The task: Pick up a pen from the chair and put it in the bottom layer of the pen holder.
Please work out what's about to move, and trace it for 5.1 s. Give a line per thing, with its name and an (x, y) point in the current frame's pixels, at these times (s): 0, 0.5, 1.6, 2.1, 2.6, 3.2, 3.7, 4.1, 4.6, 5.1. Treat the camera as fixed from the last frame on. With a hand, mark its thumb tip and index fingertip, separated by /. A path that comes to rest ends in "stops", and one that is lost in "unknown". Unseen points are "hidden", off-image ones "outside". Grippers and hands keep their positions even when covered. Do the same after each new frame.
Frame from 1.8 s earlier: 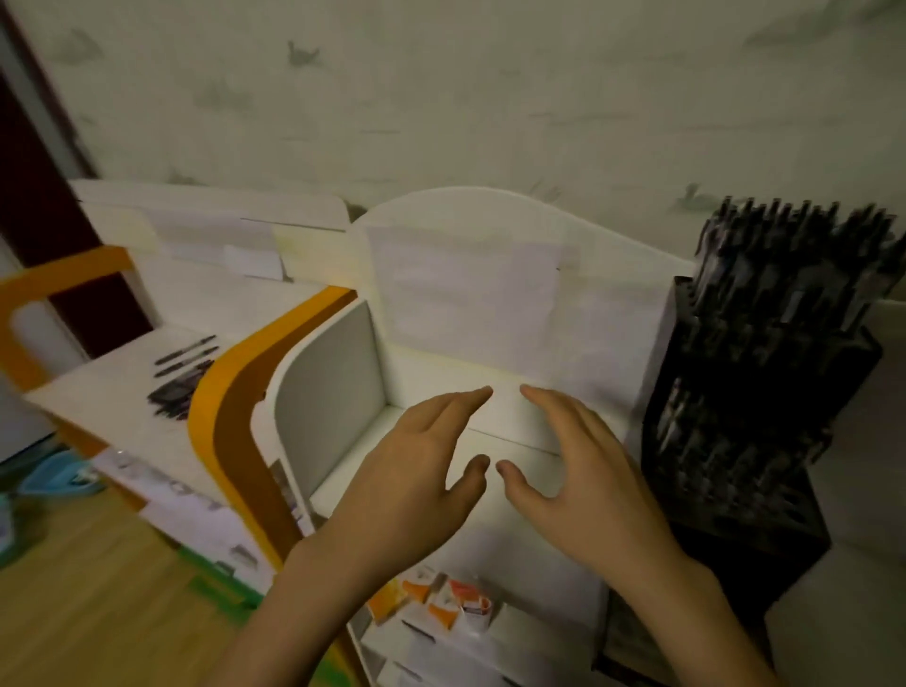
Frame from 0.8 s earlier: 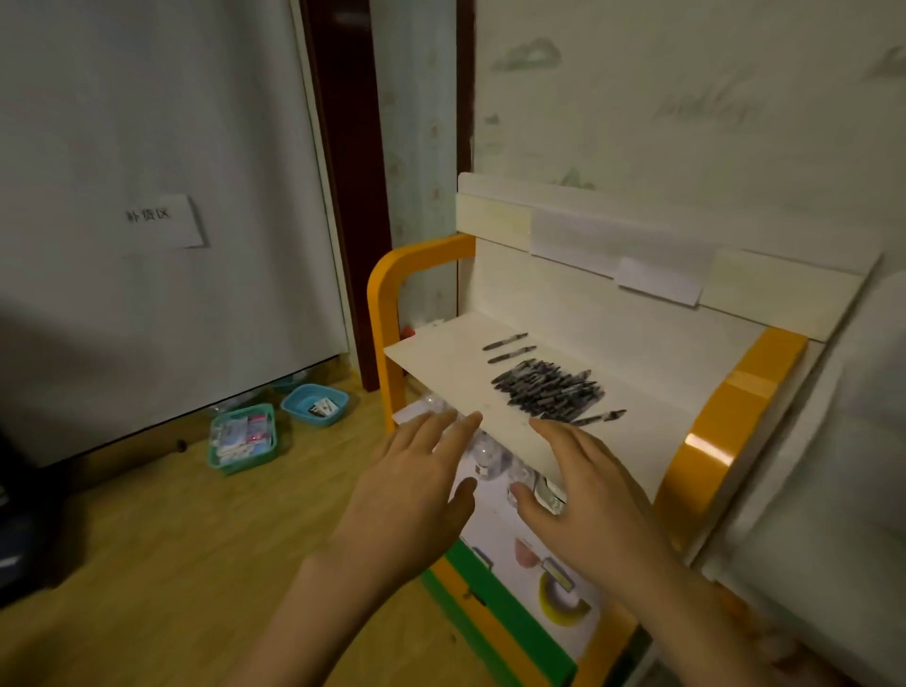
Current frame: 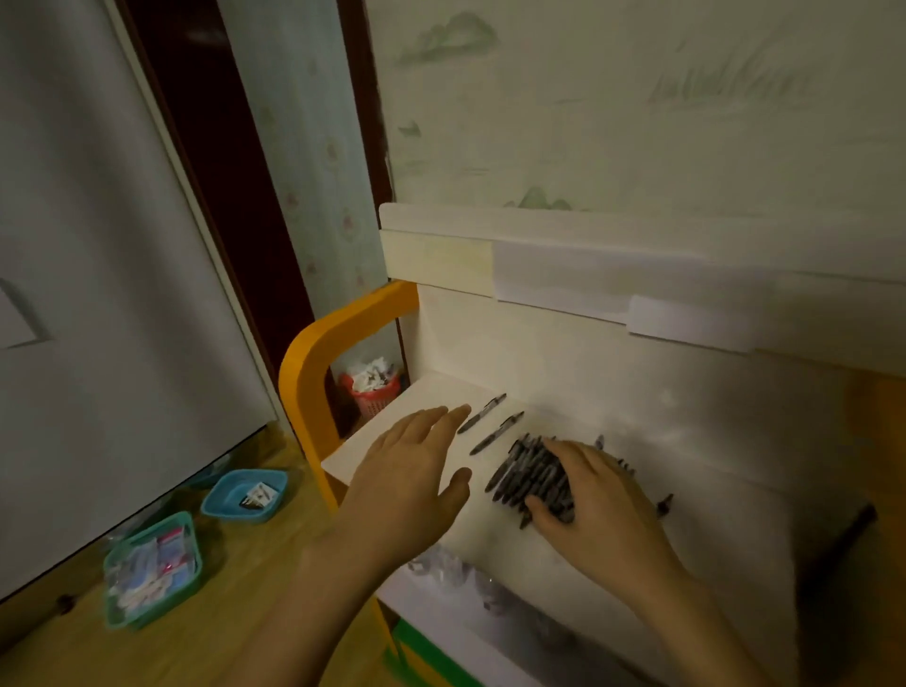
bunch of black pens: hidden hidden (515, 460) (526, 468) (526, 465) (528, 466) (530, 465) (532, 464) (534, 456) (533, 442)
left hand: (474, 462)/(466, 393) (516, 433)/(516, 403) (532, 473)/(506, 442) (529, 490)/(511, 451) (529, 486)/(521, 443) (534, 486)/(528, 448) (537, 481)/(529, 450) (538, 480)/(528, 449) (537, 475)/(522, 452) (537, 457)/(525, 455)
right hand: (530, 495)/(545, 438) (576, 461)/(604, 426) (564, 436)/(589, 405) (562, 436)/(589, 408) (553, 438)/(576, 409) (548, 440)/(572, 412) (548, 442)/(572, 415) (549, 444)/(574, 418) (552, 443)/(576, 417) (556, 441)/(580, 415)

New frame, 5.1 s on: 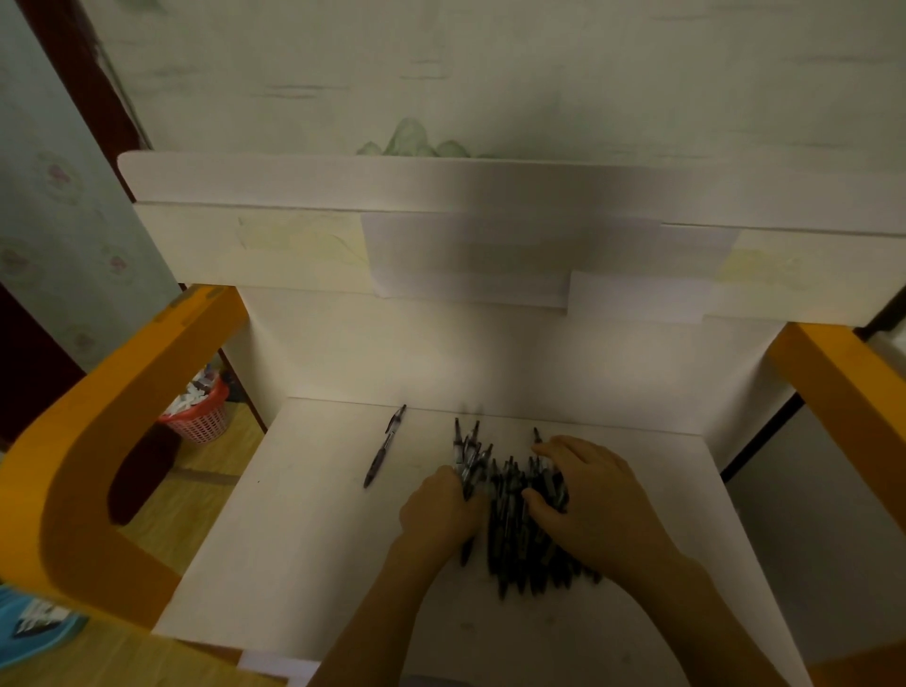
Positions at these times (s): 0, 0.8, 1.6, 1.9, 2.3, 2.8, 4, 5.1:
bunch of black pens: (470, 470) (449, 443) (761, 401) outside hidden outside outside outside
left hand: (482, 489)/(464, 489) (469, 464)/(448, 442) (784, 436)/(776, 418) outside unknown
right hand: (524, 485)/(535, 436) (499, 478)/(514, 424) (884, 512)/outside outside unknown

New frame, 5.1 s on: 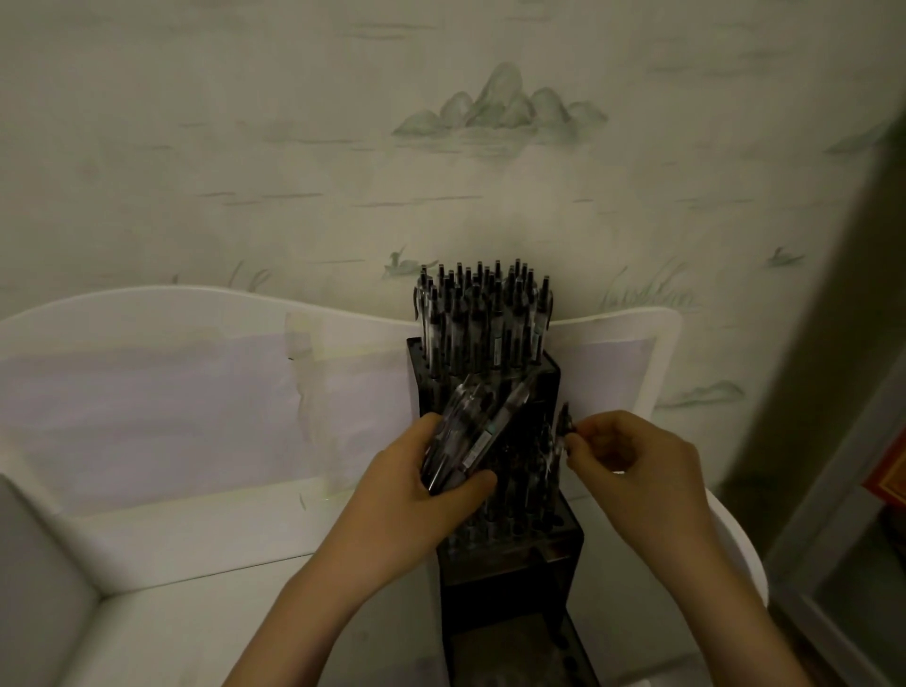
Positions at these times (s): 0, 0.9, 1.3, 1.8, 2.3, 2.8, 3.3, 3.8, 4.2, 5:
bunch of black pens: (462, 436) (446, 473) (411, 486) (368, 493) (365, 483) (369, 475) (406, 488) (404, 480) (400, 472) (404, 472)
black gel pen: hidden (488, 457) (459, 471) (478, 474) (450, 502) (451, 517) hidden hidden hidden hidden
black gel pen: hidden hidden hidden hidden hidden hidden hidden (526, 436) (485, 484) (471, 511)
left hand: (491, 472)/(481, 439) (478, 509)/(473, 478) (441, 533)/(424, 509) (390, 519)/(370, 519) (386, 510)/(370, 500) (395, 506)/(376, 500) (431, 523)/(414, 506) (423, 509)/(406, 502) stops
right hand: (569, 441)/(572, 443) (497, 462)/(483, 438) (483, 469)/(475, 449) (495, 464)/(500, 451) (458, 482)/(458, 471) (451, 504)/(455, 504) (421, 507)/(419, 500) (544, 433)/(544, 427) (493, 477)/(494, 465) (474, 506)/(482, 483)

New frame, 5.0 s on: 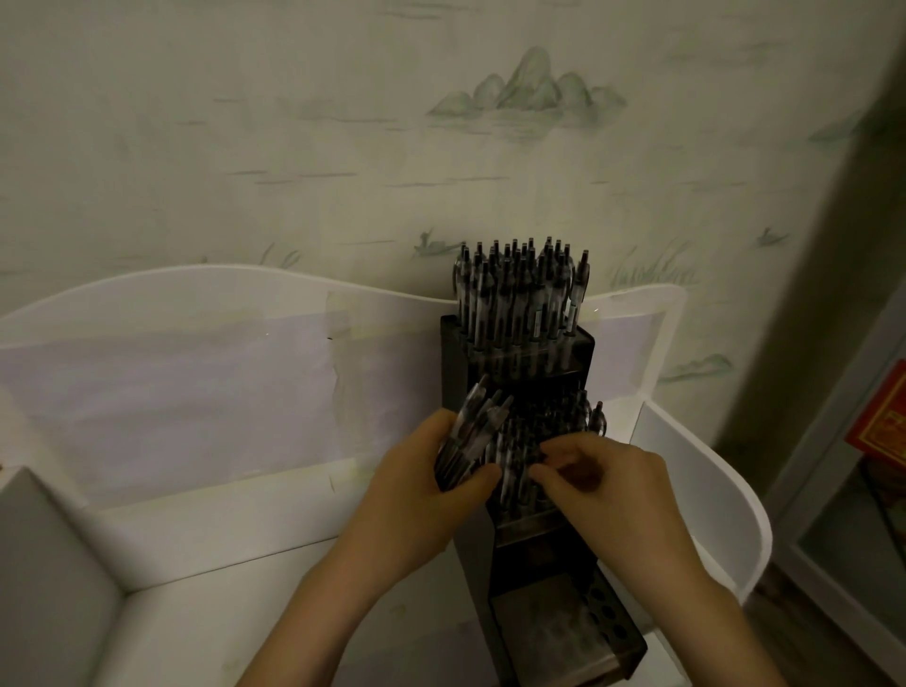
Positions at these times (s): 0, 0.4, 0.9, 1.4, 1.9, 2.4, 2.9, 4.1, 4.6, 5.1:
bunch of black pens: (471, 435) (496, 444) (500, 435) (473, 414) (475, 407) (474, 410) (478, 411) (486, 408) (507, 410) hidden
black gel pen: hidden hidden (527, 444) (600, 413) (566, 431) (556, 457) (553, 477) (555, 482) hidden hidden
black gel pen: hidden hidden hidden hidden hidden hidden hidden hidden (523, 408) (630, 367)
left hand: (497, 464)/(476, 461) (525, 471)/(507, 462) (536, 465)/(516, 454) (502, 446)/(471, 444) (504, 439)/(472, 438) (503, 439)/(473, 438) (509, 443)/(475, 444) (517, 441)/(486, 443) (541, 449)/(516, 440) (541, 436)/(518, 431)
right hand: (532, 466)/(538, 445) (518, 445)/(519, 441) (533, 434)/(531, 432) (608, 391)/(621, 403) (562, 415)/(583, 419) (550, 431)/(578, 436) (545, 465)/(574, 466) (552, 473)/(553, 467) (566, 418)/(563, 406) (670, 358)/(665, 345)

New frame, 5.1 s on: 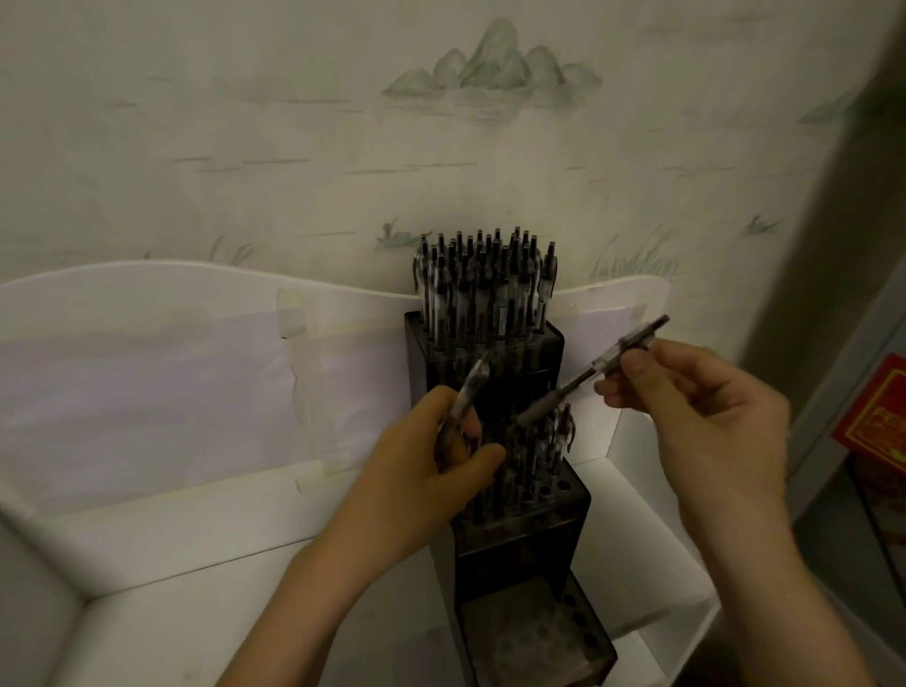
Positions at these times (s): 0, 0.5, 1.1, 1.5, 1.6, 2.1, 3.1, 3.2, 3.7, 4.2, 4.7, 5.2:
black gel pen: (592, 371) (548, 444) hidden hidden hidden hidden hidden hidden hidden hidden hidden hidden
black gel pen: (462, 405) (457, 395) (492, 398) (527, 401) (530, 402) (623, 385) (565, 476) (564, 476) hidden hidden hidden hidden
left hand: (497, 445)/(472, 440) (496, 435)/(473, 428) (533, 445)/(507, 435) (553, 457)/(541, 450) (554, 459)/(543, 449) (546, 465)/(546, 398) (529, 496)/(517, 410) (527, 500)/(512, 413) (394, 584)/(354, 492) outside unknown
right hand: (634, 361)/(628, 347) (560, 427)/(553, 412) (567, 412)/(562, 394) (551, 387)/(552, 387) (549, 392)/(550, 393) (645, 370)/(648, 365) (562, 458)/(569, 456) (562, 459)/(567, 455) (415, 591)/(387, 502) outside unknown

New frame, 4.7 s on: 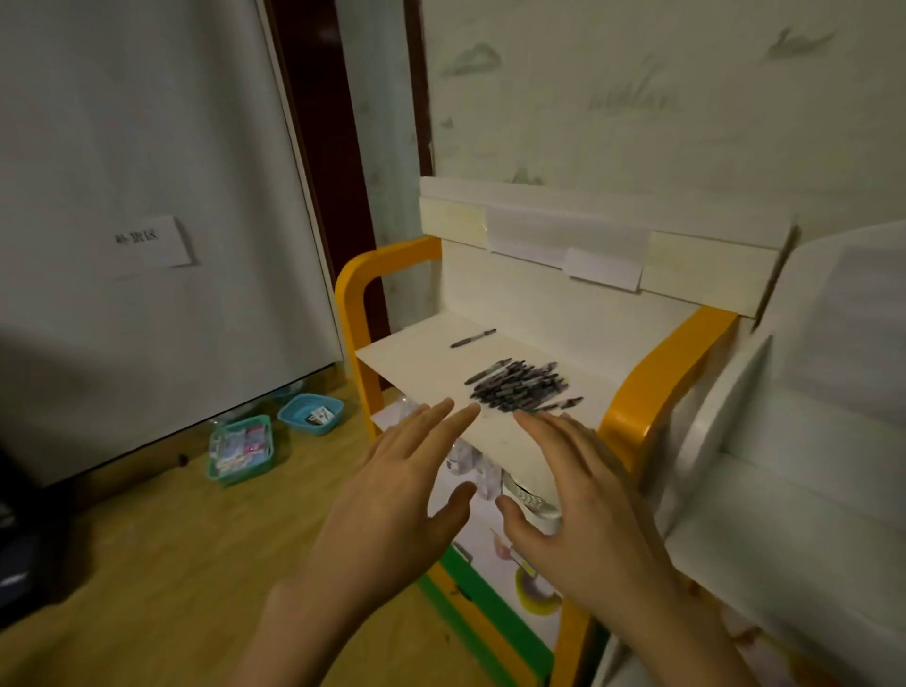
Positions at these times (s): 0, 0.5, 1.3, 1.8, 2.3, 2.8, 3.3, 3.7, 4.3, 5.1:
bunch of black pens: hidden hidden hidden (501, 373) (506, 369) (499, 366) (498, 363) (504, 338) (509, 270) (618, 249)
left hand: (479, 482)/(477, 391) (458, 356)/(454, 303) (502, 368)/(486, 357) (509, 386)/(496, 373) (511, 387)/(501, 374) (502, 380)/(493, 371) (496, 376)/(489, 369) (499, 346)/(500, 346) (510, 282)/(504, 281) (614, 268)/(613, 263)
right hand: (498, 492)/(516, 402) (481, 377)/(502, 333) (510, 364)/(535, 341) (508, 358)/(534, 337) (510, 355)/(534, 335) (512, 350)/(535, 332) (510, 342)/(533, 325) (507, 331)/(533, 306) (514, 279)/(544, 248) (608, 281)/(668, 222)

